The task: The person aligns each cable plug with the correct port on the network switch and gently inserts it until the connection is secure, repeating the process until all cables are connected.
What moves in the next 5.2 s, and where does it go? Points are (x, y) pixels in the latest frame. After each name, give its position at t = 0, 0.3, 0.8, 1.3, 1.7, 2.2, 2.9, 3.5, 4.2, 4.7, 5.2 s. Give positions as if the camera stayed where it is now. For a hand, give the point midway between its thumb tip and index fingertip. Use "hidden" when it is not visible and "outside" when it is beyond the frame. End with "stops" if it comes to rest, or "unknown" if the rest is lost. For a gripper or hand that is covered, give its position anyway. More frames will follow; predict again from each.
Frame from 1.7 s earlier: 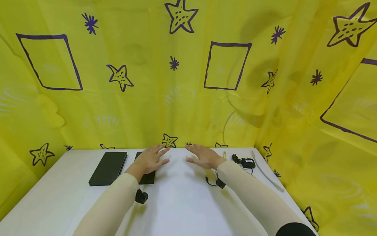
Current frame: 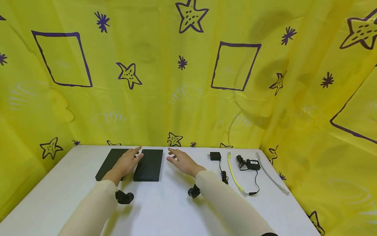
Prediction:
black network switch: (149, 165) (149, 165) (149, 165) (149, 165) (148, 165) (148, 165) (150, 165) (152, 169) (158, 170) (163, 170) (169, 170)
left hand: (144, 151) (143, 153) (140, 155) (139, 158) (141, 160) (141, 162) (142, 162) (144, 167) (150, 168) (154, 168) (160, 168)
right hand: (170, 153) (167, 157) (161, 164) (160, 167) (160, 168) (160, 171) (161, 172) (164, 175) (170, 176) (175, 176) (181, 177)

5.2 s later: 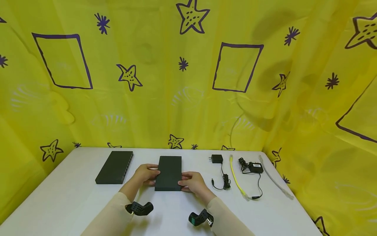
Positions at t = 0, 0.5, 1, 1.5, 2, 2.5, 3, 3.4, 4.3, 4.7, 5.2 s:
left hand: (161, 171) (166, 171) (165, 162) (167, 161) (167, 160) (165, 161) (161, 164) (160, 165) (167, 160) stops
right hand: (182, 180) (186, 180) (186, 180) (186, 181) (186, 183) (188, 180) (189, 176) (190, 176) (191, 179) stops

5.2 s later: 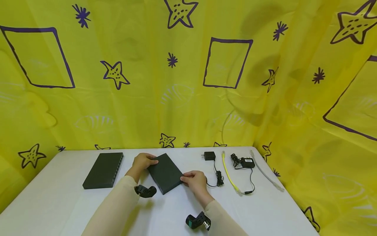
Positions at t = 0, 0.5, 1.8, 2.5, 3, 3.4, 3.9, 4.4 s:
left hand: (158, 161) (155, 163) (152, 168) (152, 168) (152, 170) (152, 171) (154, 166) (155, 166)
right hand: (184, 178) (185, 176) (187, 172) (184, 177) (186, 174) stops

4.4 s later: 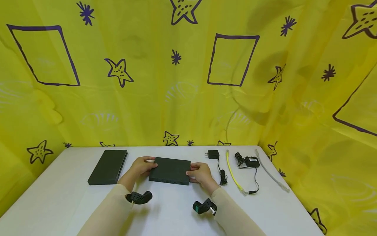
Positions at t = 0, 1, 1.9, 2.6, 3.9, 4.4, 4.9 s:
black network switch: (170, 170) (173, 168) (176, 164) stops
right hand: (191, 170) (193, 165) (195, 162) (198, 165) (212, 180) stops

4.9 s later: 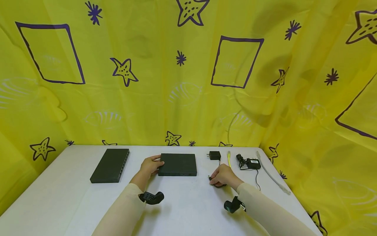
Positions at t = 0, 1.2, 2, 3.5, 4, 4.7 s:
right hand: (214, 182) (200, 183) (196, 183) (194, 180) (196, 176) (196, 175)

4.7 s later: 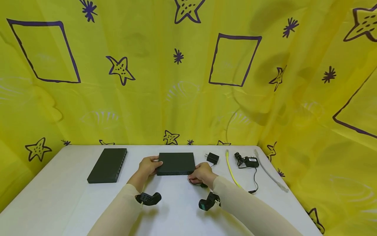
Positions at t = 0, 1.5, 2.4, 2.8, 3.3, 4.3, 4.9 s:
black power adapter with bundled cable: (213, 159) (213, 158) (207, 178) (211, 158) stops
right hand: (194, 174) (195, 173) (207, 159) (217, 158) (221, 158) (219, 160) (219, 160)

